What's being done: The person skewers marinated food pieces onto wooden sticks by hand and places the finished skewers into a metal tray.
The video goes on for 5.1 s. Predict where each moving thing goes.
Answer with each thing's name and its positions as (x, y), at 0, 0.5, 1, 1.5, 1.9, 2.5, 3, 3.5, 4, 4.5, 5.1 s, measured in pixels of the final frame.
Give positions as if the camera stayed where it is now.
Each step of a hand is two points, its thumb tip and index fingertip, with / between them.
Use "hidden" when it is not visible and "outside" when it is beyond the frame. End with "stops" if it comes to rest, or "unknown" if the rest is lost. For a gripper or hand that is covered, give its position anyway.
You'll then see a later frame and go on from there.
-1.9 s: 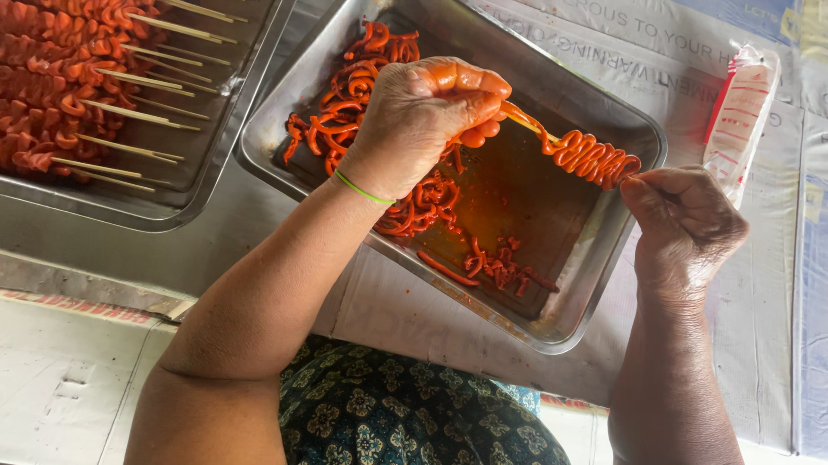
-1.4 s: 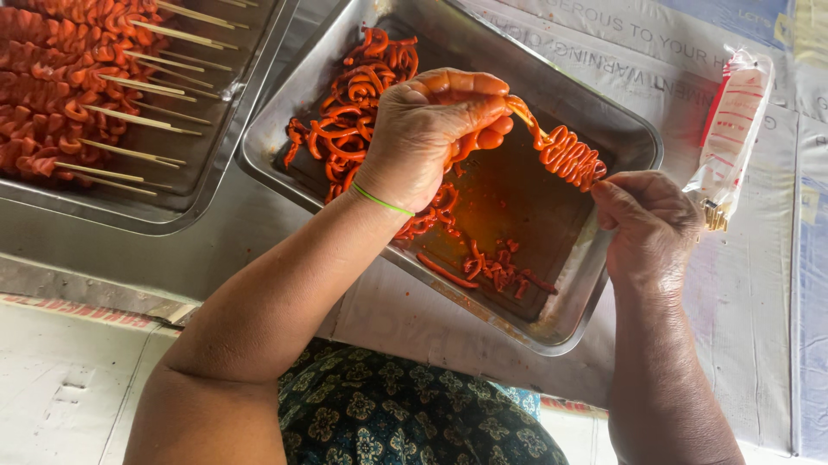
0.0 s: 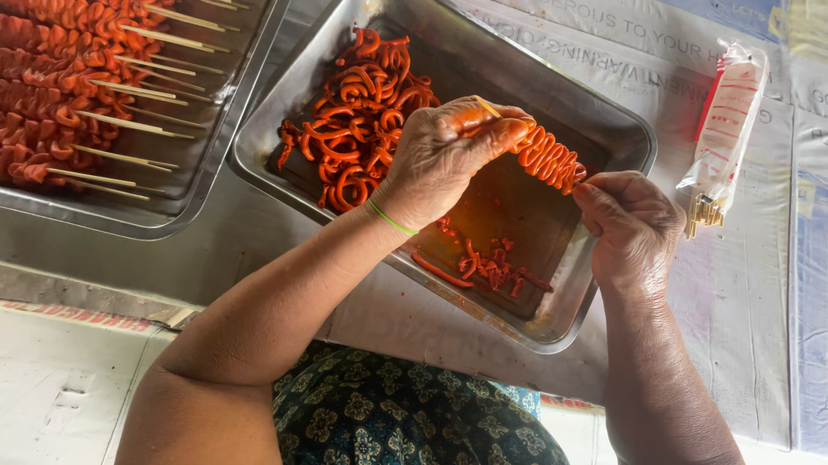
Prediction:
wooden skewer threaded with orange marinated intestine: (546, 156) (545, 153) (543, 160) (541, 156) (574, 148) (568, 153) (564, 150) (546, 147) (556, 151) (561, 151) (545, 145)
left hand: (516, 127)/(525, 123) (509, 118)/(523, 116) (519, 136)/(518, 135) (531, 146)/(526, 145) (499, 138)/(502, 134) (479, 96)/(485, 97) (481, 97)/(486, 89) (501, 107)/(500, 104) (479, 97)/(483, 100) (473, 87)/(480, 84) (485, 87)/(500, 94)
right hand: (583, 189)/(590, 187) (580, 190)/(590, 189) (579, 191)/(586, 190) (576, 189)/(584, 190) (603, 183)/(608, 181) (611, 182)/(623, 189) (607, 183)/(617, 187) (584, 186)/(594, 184) (597, 187)/(617, 183) (600, 185)/(620, 192) (583, 184)/(599, 183)

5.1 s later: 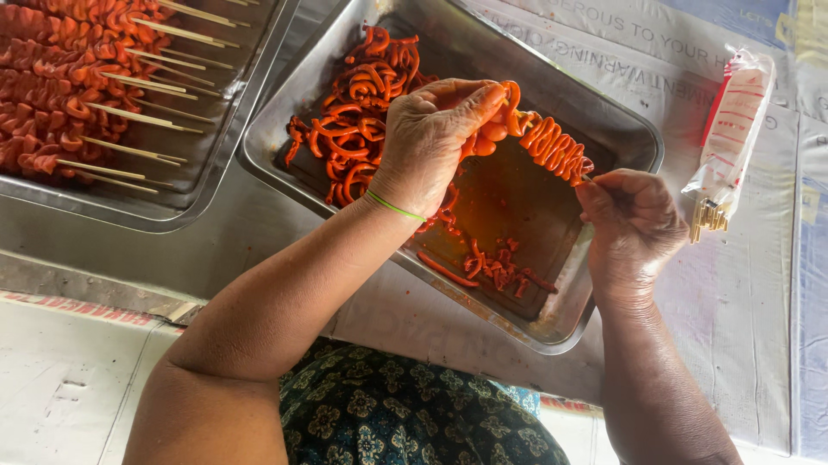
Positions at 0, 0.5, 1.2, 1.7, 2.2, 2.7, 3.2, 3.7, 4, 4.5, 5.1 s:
wooden skewer threaded with orange marinated intestine: (551, 146) (556, 140) (561, 155) (573, 155) (577, 157) (575, 155) (556, 152) (567, 149) (571, 151) (565, 153) (558, 153)
left hand: (494, 87)/(507, 95) (502, 119)/(507, 110) (484, 94)/(485, 74) (496, 124)/(502, 127) (490, 102)/(498, 97) (489, 100)/(495, 94) (512, 121)/(511, 121) (491, 119)/(492, 100) (495, 104)/(500, 88) (492, 96)/(500, 92) (511, 120)/(513, 115)
right hand: (588, 185)/(604, 185) (592, 184)/(605, 182) (606, 190)/(607, 186) (617, 190)/(625, 183) (620, 194)/(634, 189) (619, 189)/(631, 187) (592, 193)/(604, 191) (605, 187)/(614, 185) (611, 186)/(616, 187) (604, 186)/(604, 183) (593, 188)/(596, 187)

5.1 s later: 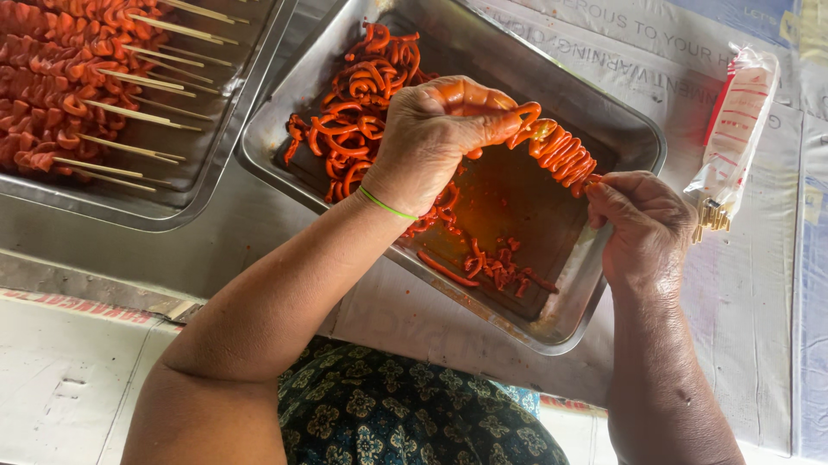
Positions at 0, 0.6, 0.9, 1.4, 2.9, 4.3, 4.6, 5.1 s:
wooden skewer threaded with orange marinated intestine: (559, 151) (572, 146) (569, 147) (563, 147) (569, 142) (549, 145) (544, 150) (538, 151)
left hand: (512, 118)/(514, 113) (488, 93)/(496, 92) (487, 90)/(494, 83) (503, 110)/(505, 95) (489, 89)/(496, 82) (516, 118)/(519, 112) (530, 143)/(532, 132) (526, 134)/(523, 132)
right hand: (595, 186)/(597, 186) (618, 185)/(631, 180) (612, 187)/(628, 183) (606, 188)/(620, 185) (620, 186)/(635, 181) (585, 188)/(588, 183) (580, 192)/(577, 187) (575, 193)/(574, 189)

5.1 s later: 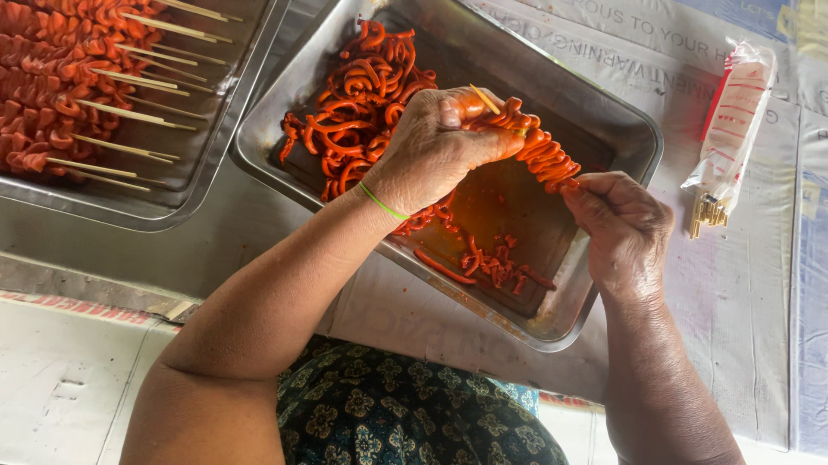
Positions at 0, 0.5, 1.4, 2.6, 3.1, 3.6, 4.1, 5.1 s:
wooden skewer threaded with orange marinated intestine: (536, 150) (570, 106) (617, 104) (564, 146) (573, 149) (567, 143) (560, 138) (559, 140)
left hand: (523, 132)/(521, 131) (491, 44)/(471, 18) (402, 78)/(395, 55) (499, 100)/(504, 101) (494, 86)/(501, 84) (500, 88)/(509, 86) (521, 104)/(525, 116) (485, 80)/(496, 81)
right hand: (573, 192)/(572, 188) (603, 170)/(605, 167) (640, 167)/(641, 169) (610, 187)/(616, 182) (617, 189)/(625, 186) (604, 189)/(613, 185) (596, 187)/(606, 182) (613, 187)/(622, 182)

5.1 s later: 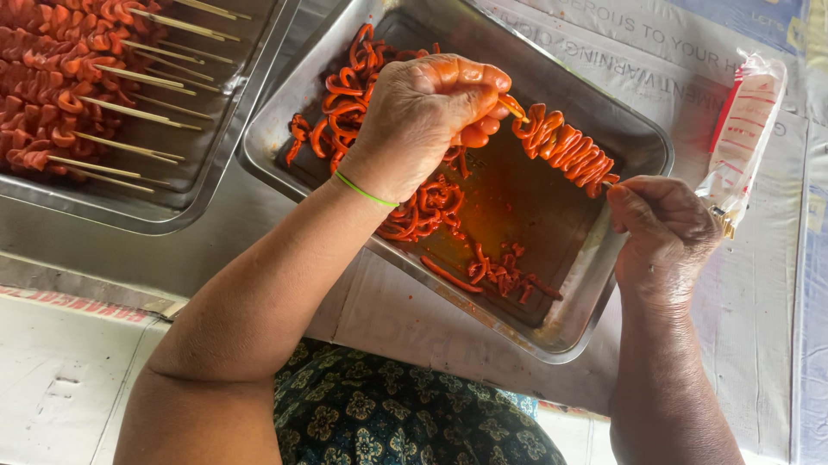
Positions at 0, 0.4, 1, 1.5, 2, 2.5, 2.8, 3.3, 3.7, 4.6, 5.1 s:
left hand: (491, 85)/(501, 86) (493, 84)/(500, 79) (505, 94)/(510, 89) (521, 112)/(526, 107) (532, 134)/(538, 123) (490, 86)/(498, 85) (491, 83)/(499, 78) (505, 94)/(511, 93) (527, 121)/(529, 129) (540, 152)/(547, 134) (501, 97)/(510, 95)
right hand: (618, 195)/(627, 191) (620, 193)/(629, 189) (610, 192)/(624, 191) (609, 195)/(625, 192) (604, 197)/(608, 195) (621, 192)/(639, 189) (618, 193)/(638, 191) (611, 195)/(631, 195) (601, 193)/(608, 188) (591, 199)/(591, 197) (619, 191)/(623, 187)

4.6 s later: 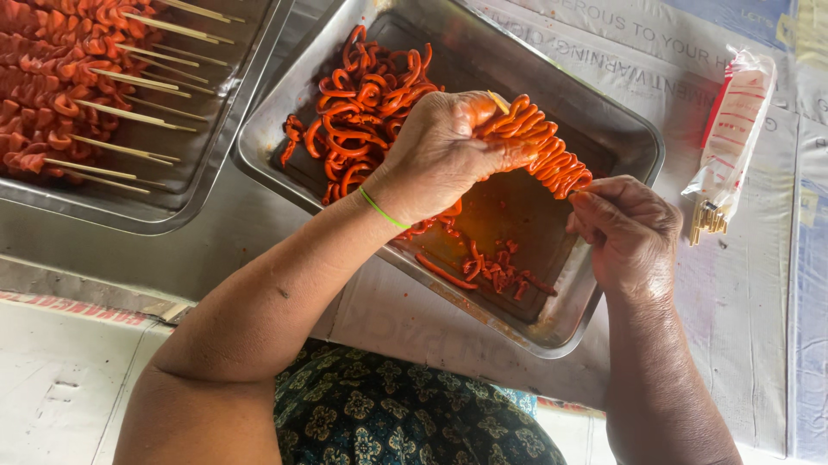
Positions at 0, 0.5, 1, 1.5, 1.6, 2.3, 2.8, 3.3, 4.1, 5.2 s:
wooden skewer threaded with orange marinated intestine: (543, 147) (562, 137) (562, 143) (559, 141) (556, 141) (547, 137) (548, 136) (565, 121) (558, 132) (555, 132)
left hand: (534, 148)/(540, 129) (494, 93)/(504, 91) (485, 82)/(492, 79) (489, 86)/(497, 79) (492, 85)/(500, 76) (506, 92)/(516, 90) (536, 125)/(535, 123) (498, 88)/(510, 102) (483, 69)/(489, 61) (484, 67)/(490, 63)
right hand: (585, 195)/(585, 192) (613, 187)/(616, 182) (626, 192)/(630, 189) (612, 188)/(622, 184) (608, 186)/(618, 183) (591, 195)/(604, 191) (589, 193)/(595, 191) (608, 182)/(601, 184) (618, 188)/(623, 185) (609, 189)/(617, 186)

